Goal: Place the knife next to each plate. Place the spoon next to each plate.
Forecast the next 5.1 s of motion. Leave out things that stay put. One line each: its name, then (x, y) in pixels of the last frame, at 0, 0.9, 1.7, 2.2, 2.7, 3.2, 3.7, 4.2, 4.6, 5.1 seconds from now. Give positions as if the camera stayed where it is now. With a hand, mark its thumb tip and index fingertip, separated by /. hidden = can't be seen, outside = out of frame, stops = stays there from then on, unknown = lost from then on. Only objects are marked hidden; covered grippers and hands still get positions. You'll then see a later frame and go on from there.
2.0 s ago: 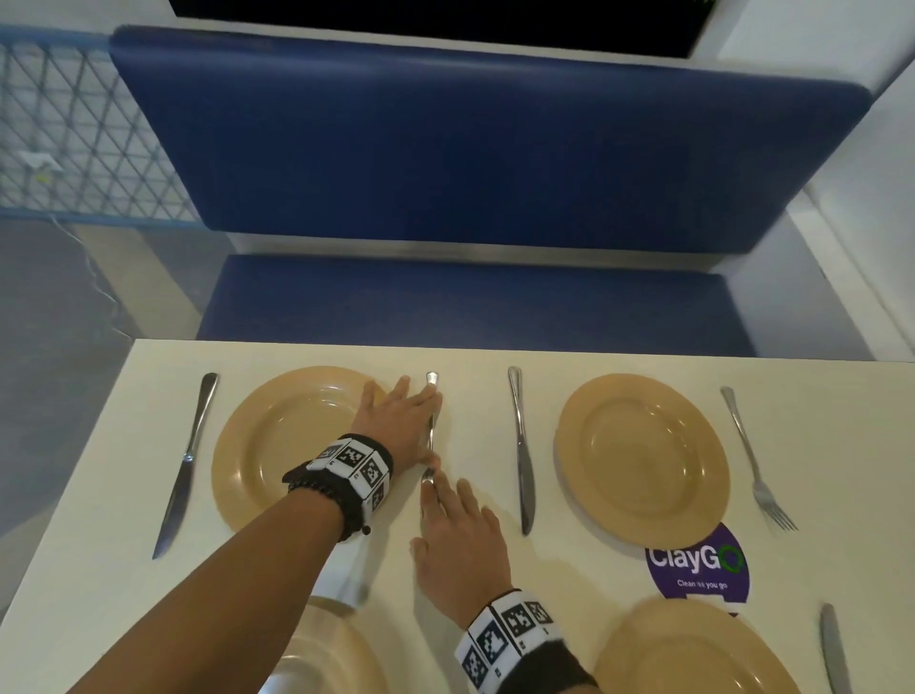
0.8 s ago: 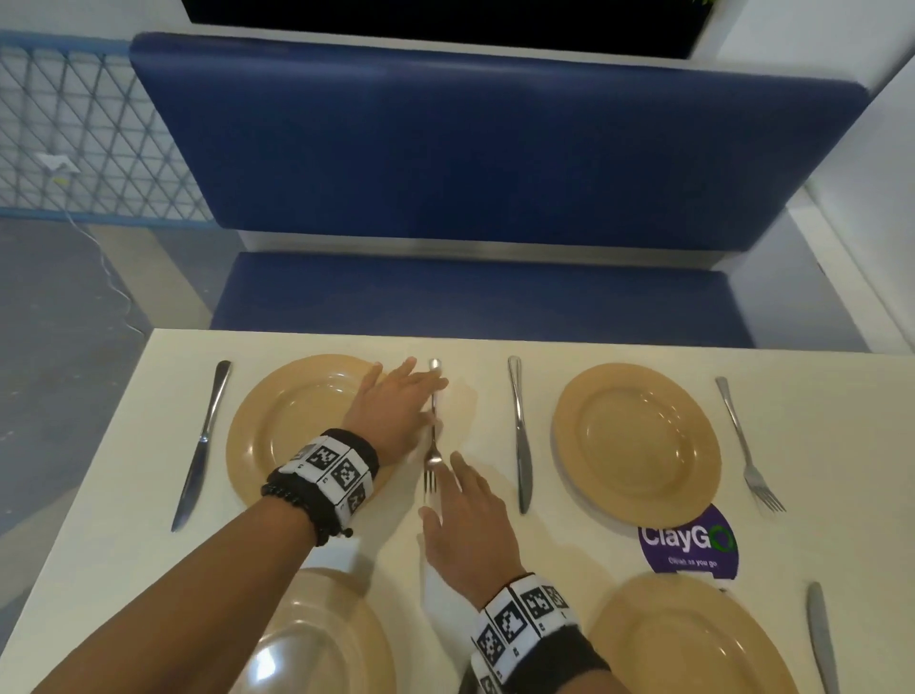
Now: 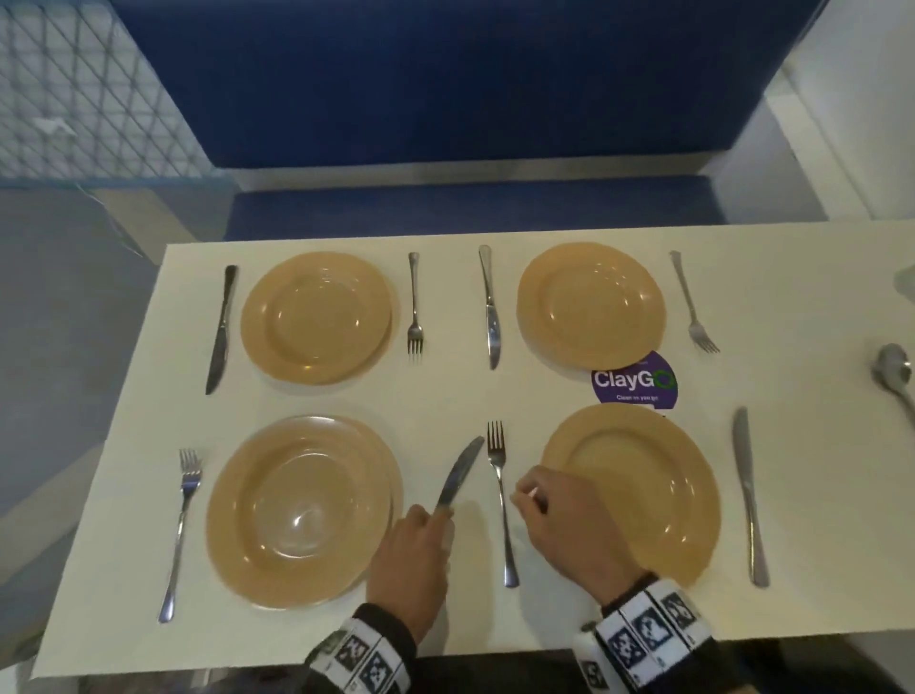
silver table knife: (440, 508) (422, 516) stops
silver table knife: (749, 497) (749, 497) (749, 497) (749, 497) (749, 497) (719, 492) (727, 493) (760, 498) stops
bunch of silver spoons: (899, 384) (899, 384) (899, 384) (899, 384) (899, 384) (899, 384) (899, 384) (899, 384) (909, 411) (895, 412)
left hand: (450, 531)/(457, 501) (437, 610)/(440, 535) (427, 609)/(441, 544) (428, 612)/(441, 541) (496, 619)/(492, 598) (654, 597)/(633, 593) (690, 659)/(676, 659) (714, 624)/(699, 624) (844, 604)/(767, 588) (855, 579)/(823, 570)
right hand: (514, 491)/(517, 503) (417, 496)/(430, 484) (413, 494)/(434, 480) (407, 495)/(435, 479) (561, 536)/(591, 557) (733, 483)/(757, 479) (734, 482)/(748, 480) (791, 482)/(797, 488) (904, 422)/outside (886, 424)/(886, 425)

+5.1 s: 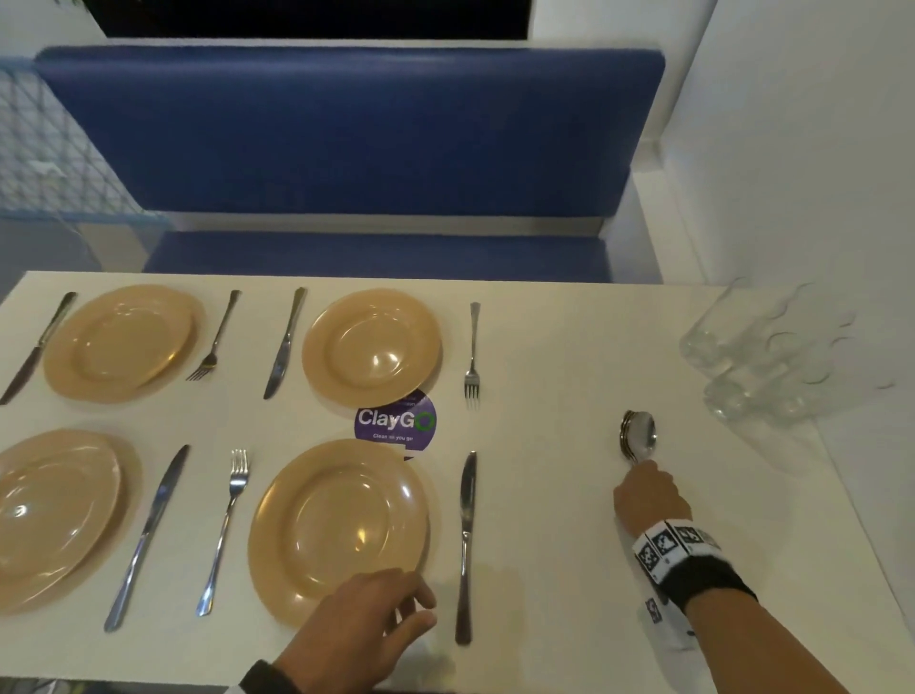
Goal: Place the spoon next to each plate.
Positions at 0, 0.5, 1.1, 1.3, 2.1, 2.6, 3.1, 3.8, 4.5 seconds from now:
bunch of silver spoons: (645, 469) (571, 474) (359, 512) (335, 515) (231, 579) (213, 591) (214, 599) (252, 618) outside
left hand: (439, 621)/(435, 613) (468, 552)/(473, 550) (370, 486)/(395, 495) (350, 490)/(375, 497) (253, 565)/(271, 572) (228, 570)/(255, 566) (232, 576)/(256, 572) (261, 616)/(278, 613) (16, 554)/(45, 548)
right hand: (634, 480)/(641, 482) (560, 485)/(566, 478) (355, 526)/(365, 533) (336, 524)/(334, 525) (517, 543)/(518, 544) (519, 537)/(520, 546) (506, 537)/(510, 545) (293, 628)/(314, 636) (125, 560)/(113, 549)

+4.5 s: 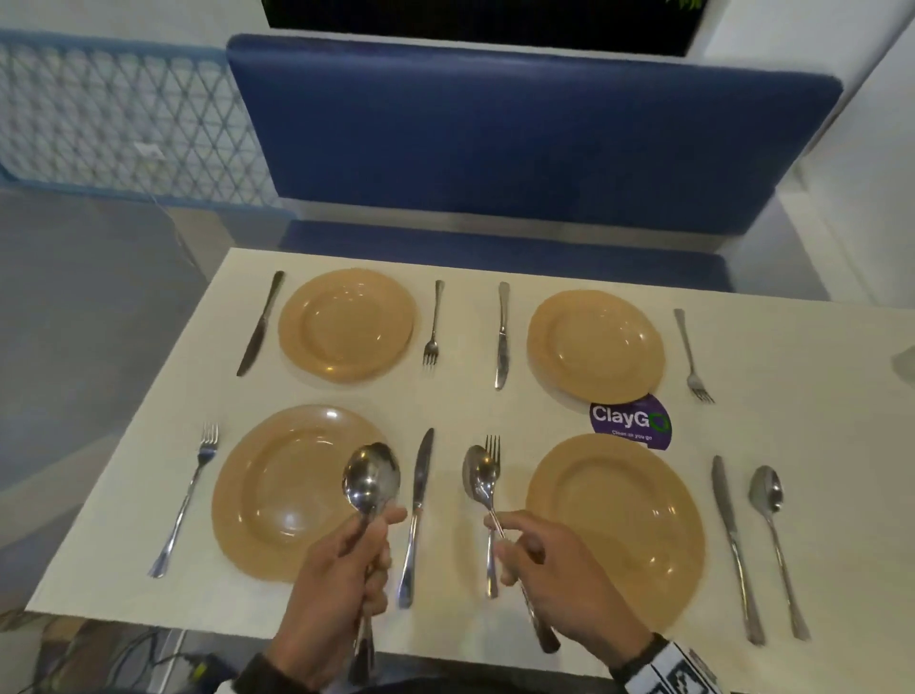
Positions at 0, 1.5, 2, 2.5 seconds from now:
silver spoon: (505, 539) (465, 511) stops
bunch of silver spoons: (367, 544) (182, 513) (184, 509) (193, 509)
left hand: (385, 522)/(407, 518) (207, 501)/(231, 499) (209, 494)/(233, 492) (220, 490)/(243, 493)
right hand: (497, 536)/(481, 524) (449, 508)/(450, 516) (448, 509)/(448, 523) (437, 477)/(433, 489)

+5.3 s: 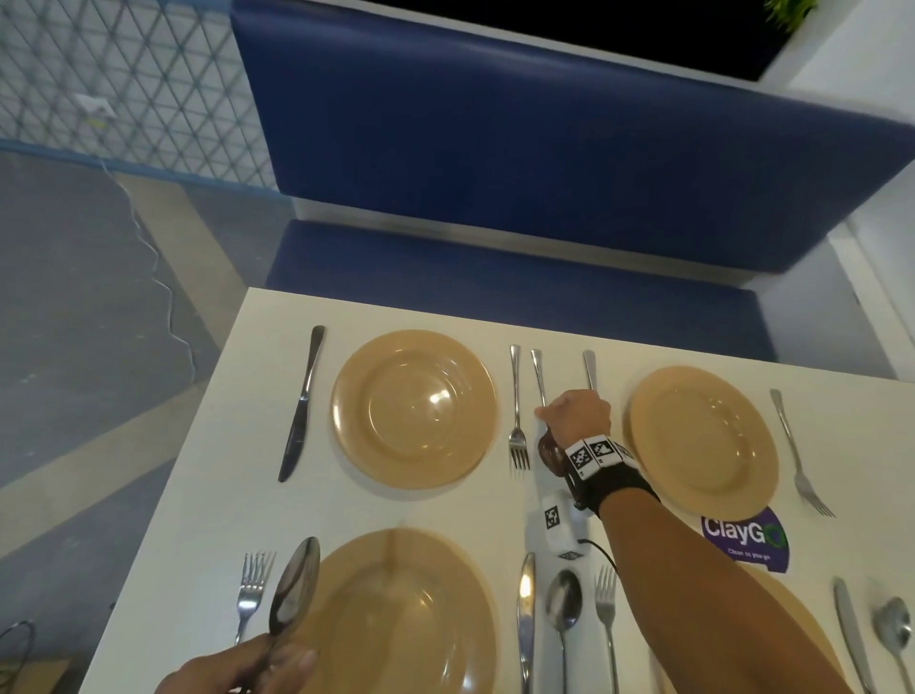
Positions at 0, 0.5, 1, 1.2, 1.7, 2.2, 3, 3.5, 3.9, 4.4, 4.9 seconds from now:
silver table knife: (303, 402) (303, 402) (303, 402) (303, 402) (303, 402) (303, 402) (303, 402) (275, 398) (252, 398) (204, 390) (27, 352)
silver spoon: hidden hidden hidden (471, 377) (245, 404) (272, 402) (279, 400) stops
silver spoon: hidden hidden hidden (210, 581) (187, 481) (108, 554) (126, 527) (123, 524) (109, 540) stops

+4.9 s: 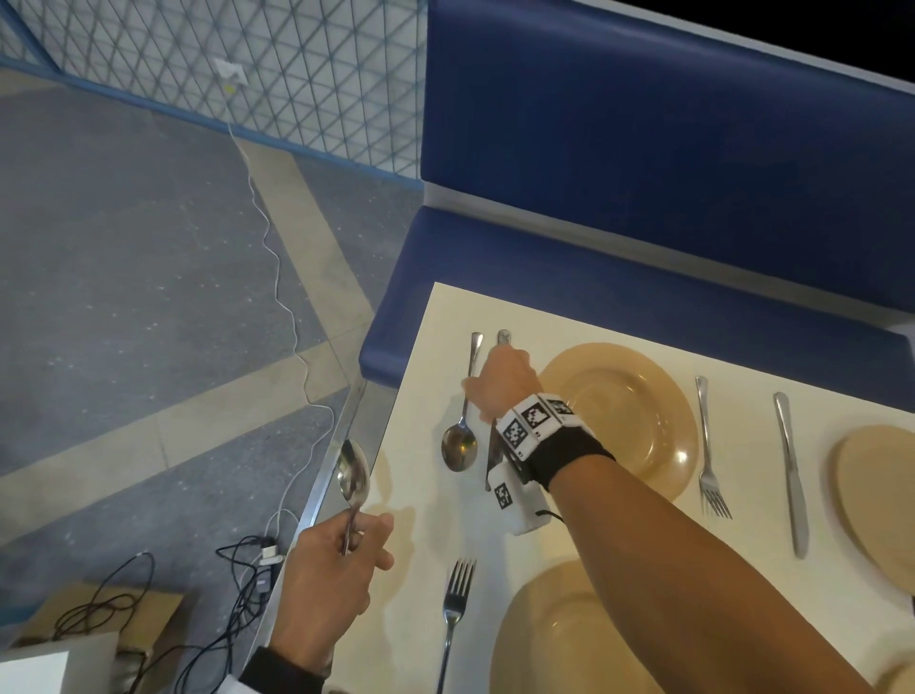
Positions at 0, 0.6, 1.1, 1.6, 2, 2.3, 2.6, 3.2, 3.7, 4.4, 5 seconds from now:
silver spoon: (347, 532) (348, 532) (337, 535) (334, 535) (330, 538) stops
left hand: (386, 514)/(388, 535) (389, 515)/(389, 537) (380, 517)/(382, 539) (377, 516)/(377, 541) (372, 519)/(373, 542) (371, 520)/(372, 543) (368, 525)/(370, 545) stops
right hand: (474, 381)/(487, 374) (461, 393)/(472, 387) (487, 378)/(501, 371) (489, 378)/(506, 367) (489, 381)/(504, 375) (494, 381)/(508, 373) (496, 382)/(512, 371) (495, 384)/(507, 377) (493, 386)/(505, 380) stops

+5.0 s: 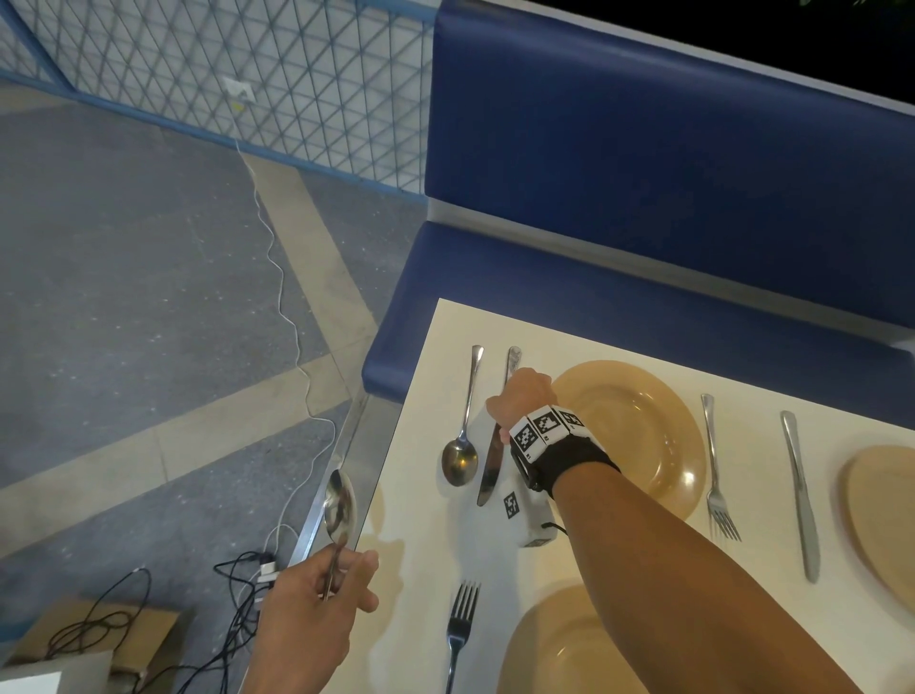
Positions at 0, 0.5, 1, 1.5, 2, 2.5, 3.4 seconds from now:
silver spoon: (332, 567) (521, 596) outside outside outside (765, 487) (759, 478)
left hand: (374, 553)/(374, 574) (535, 570)/(561, 643) outside outside/(864, 680) outside outside outside
right hand: (496, 406)/(508, 401) (540, 523)/(534, 564) outside/(911, 685) outside outside (770, 477)/(767, 485) (758, 471)/(762, 485)

